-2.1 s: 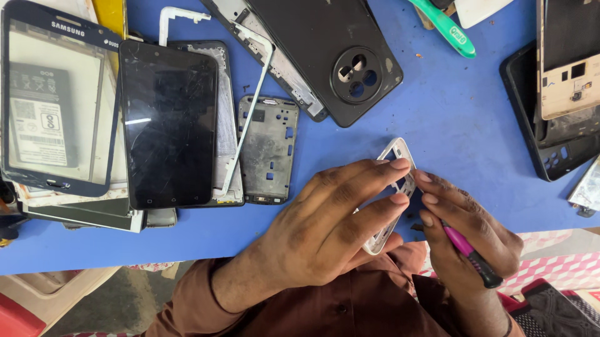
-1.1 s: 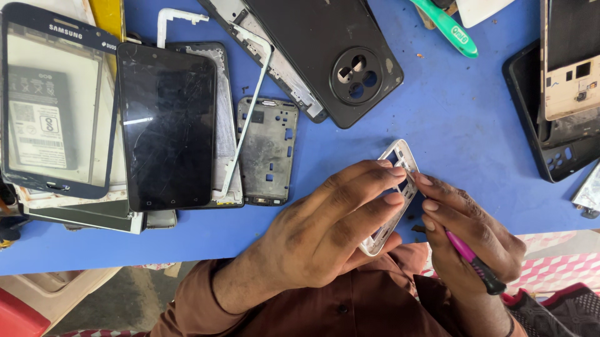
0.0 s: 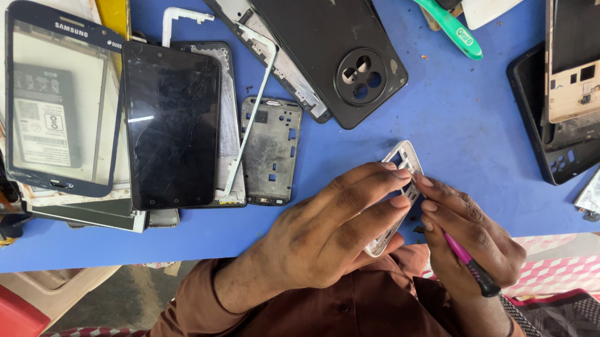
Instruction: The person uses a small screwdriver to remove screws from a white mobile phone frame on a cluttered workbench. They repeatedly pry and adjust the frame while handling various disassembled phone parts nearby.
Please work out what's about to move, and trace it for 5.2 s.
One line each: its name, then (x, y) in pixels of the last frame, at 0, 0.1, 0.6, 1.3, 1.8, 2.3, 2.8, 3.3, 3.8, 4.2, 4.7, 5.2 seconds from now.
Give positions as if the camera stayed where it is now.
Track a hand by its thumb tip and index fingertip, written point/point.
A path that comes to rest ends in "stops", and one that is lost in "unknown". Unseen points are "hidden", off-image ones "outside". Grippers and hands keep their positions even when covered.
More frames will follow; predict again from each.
white phone frame: (387, 198) (386, 197) (388, 199) (388, 200) (387, 200) (388, 200) (384, 198) (379, 193) (376, 192) (377, 191) (386, 187) (385, 169)
pink and black screwdriver: (456, 246) (454, 245) (430, 249) (430, 252) (438, 253) (439, 251) (457, 246) (465, 203) (451, 141) (447, 136) (521, 188) (513, 171)
left hand: (407, 245)/(400, 194) (407, 245)/(400, 192) (410, 243)/(399, 192) (409, 251)/(401, 197) (405, 243)/(398, 197) (404, 242)/(398, 196) (397, 225)/(396, 196) (389, 225)/(399, 195) (387, 219)/(401, 188) (388, 215)/(398, 186) (381, 208)/(394, 168) (394, 204)/(396, 164)
right hand: (419, 204)/(434, 200) (417, 204)/(431, 201) (423, 197)/(420, 192) (414, 200)/(420, 198) (410, 205)/(421, 201) (414, 201)/(423, 198) (418, 202)/(433, 198) (411, 181)/(440, 172) (415, 145)/(432, 147) (424, 144)/(440, 147) (485, 190)/(491, 171) (477, 172)/(479, 163)

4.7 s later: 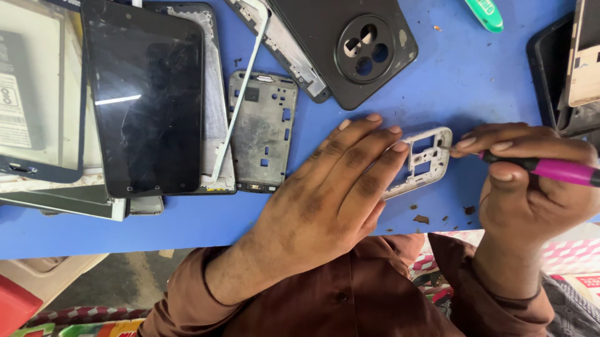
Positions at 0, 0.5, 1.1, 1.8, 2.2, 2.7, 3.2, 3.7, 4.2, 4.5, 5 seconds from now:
white phone frame: (392, 167) (390, 148) (389, 150) stops
pink and black screwdriver: (544, 168) (534, 149) (528, 149) (529, 153) stops
left hand: (385, 191)/(402, 144) (398, 187)/(403, 142) (396, 170)/(399, 148) (402, 175)/(400, 159) (402, 176)/(400, 163) (402, 178)/(397, 165) (399, 178)/(396, 165) stops
right hand: (503, 171)/(508, 150) (494, 151)/(495, 142) (502, 148)/(498, 139) (505, 150)/(498, 141) (505, 153)/(501, 145) stops

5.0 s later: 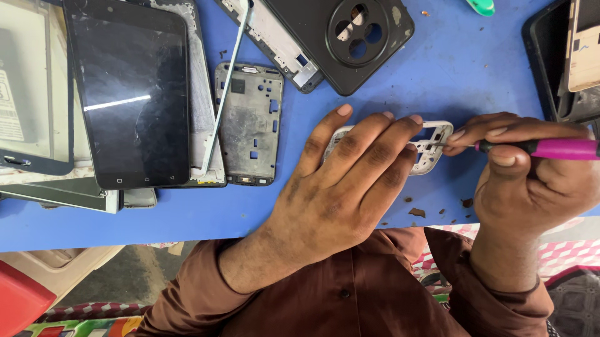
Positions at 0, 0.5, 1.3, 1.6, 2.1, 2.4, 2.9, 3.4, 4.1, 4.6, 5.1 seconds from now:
pink and black screwdriver: (534, 148) (534, 148) (535, 149) (531, 149) (527, 145) (522, 122) (487, 84) (533, 152) (530, 160) (557, 144) (583, 143)
left hand: (396, 173)/(395, 158) (396, 173)/(393, 159) (395, 172)/(393, 158) (396, 172)/(393, 159) (398, 173)/(394, 159) (399, 176)/(395, 160) (396, 173)/(391, 161) (390, 168)/(387, 157) (401, 184)/(396, 157) (425, 182)/(416, 173) (434, 165)/(433, 154)
right hand: (506, 147)/(500, 136) (506, 149)/(499, 136) (506, 153)/(500, 134) (504, 151)/(497, 137) (495, 140)/(491, 137) (482, 117)/(477, 130) (442, 104)/(463, 116) (488, 139)/(493, 139) (490, 149)/(492, 153) (535, 143)/(515, 142) (552, 143)/(521, 139)

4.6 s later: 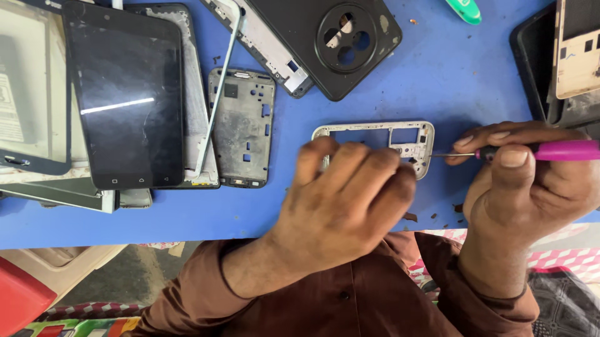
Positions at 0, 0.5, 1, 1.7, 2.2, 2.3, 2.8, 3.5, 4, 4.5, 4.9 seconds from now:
pink and black screwdriver: (536, 152) (561, 151) (568, 157) (547, 202) (500, 238) (499, 238) (484, 238) (483, 237) (488, 237) (488, 235) (493, 233)
left hand: (407, 185)/(398, 176) (418, 169)/(417, 158) (318, 193)/(308, 187) (191, 211)/(164, 189) (360, 191)/(360, 157) (360, 191)/(359, 161) (361, 189)/(361, 160) (363, 183)/(358, 162) stops
right hand: (514, 150)/(498, 149) (529, 150)/(504, 146) (538, 154)/(520, 143) (502, 178)/(508, 171) (462, 197)/(476, 190) (462, 199)/(475, 191) (446, 192)/(456, 188) (447, 185)/(455, 189) (452, 186)/(462, 190) (448, 181)/(457, 189) (452, 184)/(459, 190)

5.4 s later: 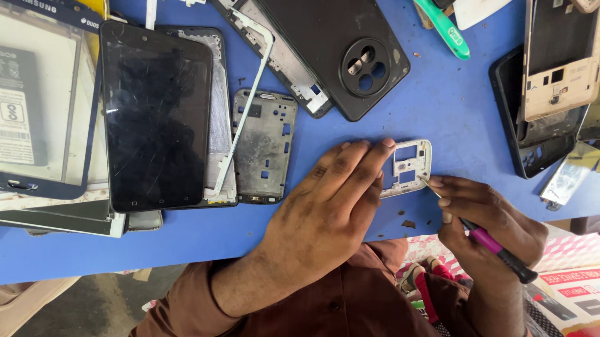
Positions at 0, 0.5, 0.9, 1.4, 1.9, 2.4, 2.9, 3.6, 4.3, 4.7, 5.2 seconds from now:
white phone frame: (381, 173) (378, 172) (381, 173) (378, 174) (378, 174) (376, 172) (381, 172) (381, 169) (381, 171) (382, 167) (341, 158)
pink and black screwdriver: (481, 236) (491, 231) (478, 244) (502, 264) (494, 213) (481, 206) (467, 211) (509, 186) (507, 145) (494, 108) (472, 185)
left hand: (376, 196)/(370, 179) (372, 198)/(370, 177) (384, 214)/(377, 189) (366, 250)/(362, 236) (177, 304)/(160, 287) (374, 231)/(371, 185) (379, 208)/(370, 166) (376, 194)/(374, 169) (377, 207)/(380, 168) (376, 203)/(382, 166) (346, 192)/(352, 161)
right hand: (443, 192)/(452, 198) (449, 199)/(457, 198) (438, 228)/(456, 218) (473, 258)/(472, 236) (458, 183)/(474, 182) (443, 171)/(458, 168) (439, 166)/(454, 170) (457, 162)/(463, 150) (451, 156)/(458, 146) (456, 127)/(448, 131) (439, 175)/(448, 159)

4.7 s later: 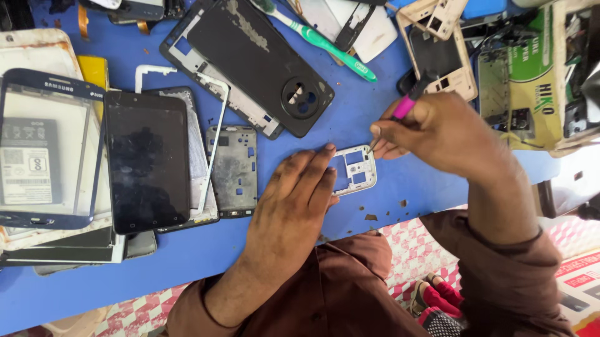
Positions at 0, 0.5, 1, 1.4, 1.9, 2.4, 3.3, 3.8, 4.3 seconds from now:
white phone frame: (337, 175) (307, 177) (296, 177) (310, 183) (308, 181) (327, 179) (342, 186) stops
pink and black screwdriver: (402, 110) (407, 171) (415, 181) (414, 170) (417, 155) (407, 136) (427, 139) (431, 172) (420, 169)
left hand: (335, 203)/(328, 171) (313, 202)/(310, 175) (303, 201)/(300, 173) (322, 206)/(321, 177) (319, 206)/(320, 176) (331, 210)/(337, 177) (344, 216)/(339, 183) (341, 213)/(334, 181) (340, 207)/(332, 180)
right hand: (380, 130)/(379, 135) (377, 168)/(380, 155) (390, 175)/(402, 163) (386, 167)/(412, 147) (379, 158)/(471, 124) (380, 154)/(407, 130) (391, 153)/(456, 104) (402, 160)/(467, 174) (390, 152)/(446, 156)

